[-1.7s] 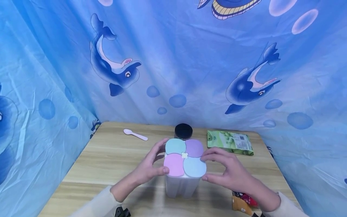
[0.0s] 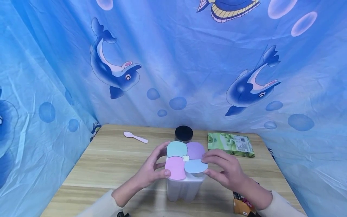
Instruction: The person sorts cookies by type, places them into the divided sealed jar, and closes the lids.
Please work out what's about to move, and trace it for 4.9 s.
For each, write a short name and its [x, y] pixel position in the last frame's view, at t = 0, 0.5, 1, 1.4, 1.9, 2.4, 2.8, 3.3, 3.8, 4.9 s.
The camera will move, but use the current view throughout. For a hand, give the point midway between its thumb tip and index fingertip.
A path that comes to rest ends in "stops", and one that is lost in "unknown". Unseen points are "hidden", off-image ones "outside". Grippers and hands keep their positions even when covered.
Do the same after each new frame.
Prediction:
left hand: [167, 157] [166, 157] [165, 155] [171, 153] [185, 163] stops
right hand: [201, 168] [200, 156] [197, 151] [197, 152] [196, 150] [197, 150] [219, 156] [244, 174] [251, 178] [247, 183]

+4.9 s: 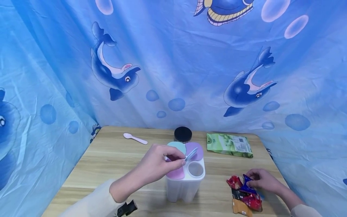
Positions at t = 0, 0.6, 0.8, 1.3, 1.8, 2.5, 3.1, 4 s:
dark blue cookie packet: [247, 184] [245, 170] [238, 159] [220, 151] [204, 159] [201, 165] [199, 166] [196, 172]
right hand: [245, 183] [245, 166] [239, 154] [221, 150] [205, 156] [200, 165] [198, 171] [191, 175]

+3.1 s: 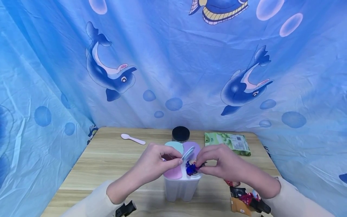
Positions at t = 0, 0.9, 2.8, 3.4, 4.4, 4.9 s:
right hand: [195, 172] [188, 175] [232, 168] [232, 174] [229, 179] [228, 173]

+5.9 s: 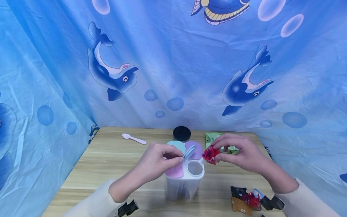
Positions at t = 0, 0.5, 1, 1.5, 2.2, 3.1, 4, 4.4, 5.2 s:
red cookie packet: [211, 155] [198, 163] [196, 164] [194, 167] [189, 166] [189, 167] [195, 166] [196, 166] hidden
right hand: [213, 156] [199, 165] [194, 166] [192, 170] [190, 173] [191, 173] [193, 173] [196, 169] [204, 163]

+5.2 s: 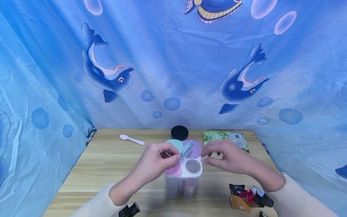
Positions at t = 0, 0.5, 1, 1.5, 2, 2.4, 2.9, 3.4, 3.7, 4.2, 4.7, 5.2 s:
red cookie packet with dark lettering: [248, 196] [248, 196] [248, 196] [250, 197] [251, 195] [250, 196] [249, 196] [241, 178] [232, 162] [206, 155] [193, 156] [187, 161]
right hand: [200, 162] [227, 166] [240, 182] [249, 195] [247, 198] [250, 199] [249, 197] [242, 178] [232, 164] [210, 157] [198, 159] [193, 164]

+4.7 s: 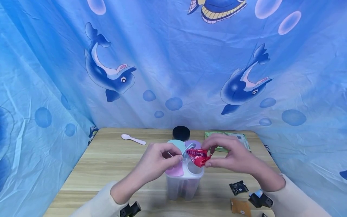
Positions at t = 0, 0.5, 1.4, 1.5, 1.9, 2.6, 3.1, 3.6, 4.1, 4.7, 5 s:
red cookie packet with dark lettering: [198, 157] [192, 163] [193, 166] [194, 166] [193, 166] [192, 170] hidden hidden hidden hidden hidden
right hand: [201, 159] [195, 165] [198, 169] [197, 169] [197, 167] [190, 167] [201, 144] [192, 140] [213, 149] [250, 183] [259, 199]

